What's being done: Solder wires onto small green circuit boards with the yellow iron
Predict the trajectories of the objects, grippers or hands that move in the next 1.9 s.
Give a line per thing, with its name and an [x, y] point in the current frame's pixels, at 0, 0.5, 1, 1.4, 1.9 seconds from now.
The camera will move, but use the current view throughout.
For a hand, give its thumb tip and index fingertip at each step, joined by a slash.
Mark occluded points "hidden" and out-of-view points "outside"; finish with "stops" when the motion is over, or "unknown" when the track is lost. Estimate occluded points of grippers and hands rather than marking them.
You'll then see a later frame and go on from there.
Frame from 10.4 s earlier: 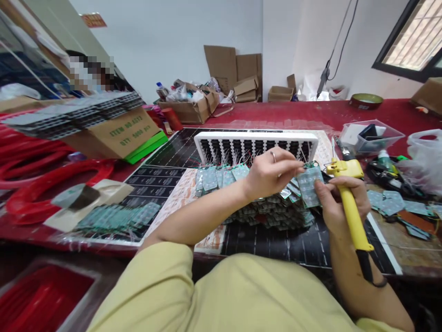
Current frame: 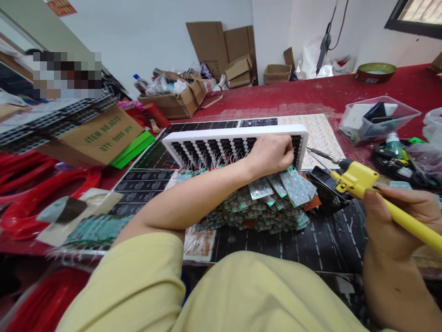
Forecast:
yellow soldering iron: [373, 193] [352, 193] [351, 192] [362, 194] [365, 196]
right hand: [360, 190]/[382, 183] [337, 195]/[352, 192] [337, 195]/[349, 193] [345, 194]/[385, 177] [346, 198]/[371, 191]

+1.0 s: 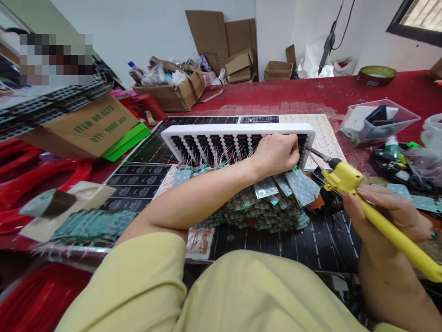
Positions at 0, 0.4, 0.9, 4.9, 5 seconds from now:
yellow soldering iron: [356, 194] [368, 196] [371, 198] [239, 220] [229, 230]
small green circuit board: hidden hidden hidden [189, 227] [199, 234]
left hand: [292, 151]/[293, 151] [292, 151]/[292, 152] [292, 153]/[293, 155] [187, 237]/[188, 238] [198, 245]/[194, 241]
right hand: [341, 196]/[354, 194] [350, 196]/[395, 180] [351, 199]/[378, 193] [219, 227]/[228, 214] [214, 236]/[216, 228]

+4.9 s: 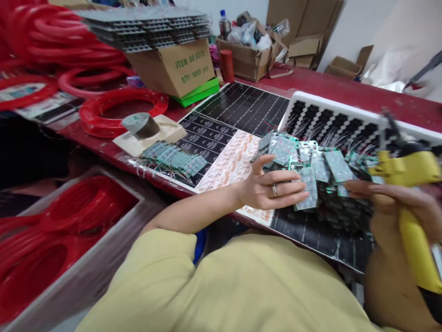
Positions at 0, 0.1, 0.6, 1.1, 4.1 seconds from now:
yellow soldering iron: [410, 198] [385, 203] [418, 226] [405, 231] [374, 128]
small green circuit board: [306, 188] [325, 197] [359, 213] [351, 218] [283, 153]
left hand: [295, 196]/[308, 197] [314, 206]/[327, 201] [355, 199]/[340, 182] [380, 185]/[336, 181] [292, 117]/[291, 122]
right hand: [362, 197]/[361, 190] [346, 204]/[357, 198] [362, 210]/[390, 214] [355, 215]/[377, 219] [352, 144]/[382, 117]

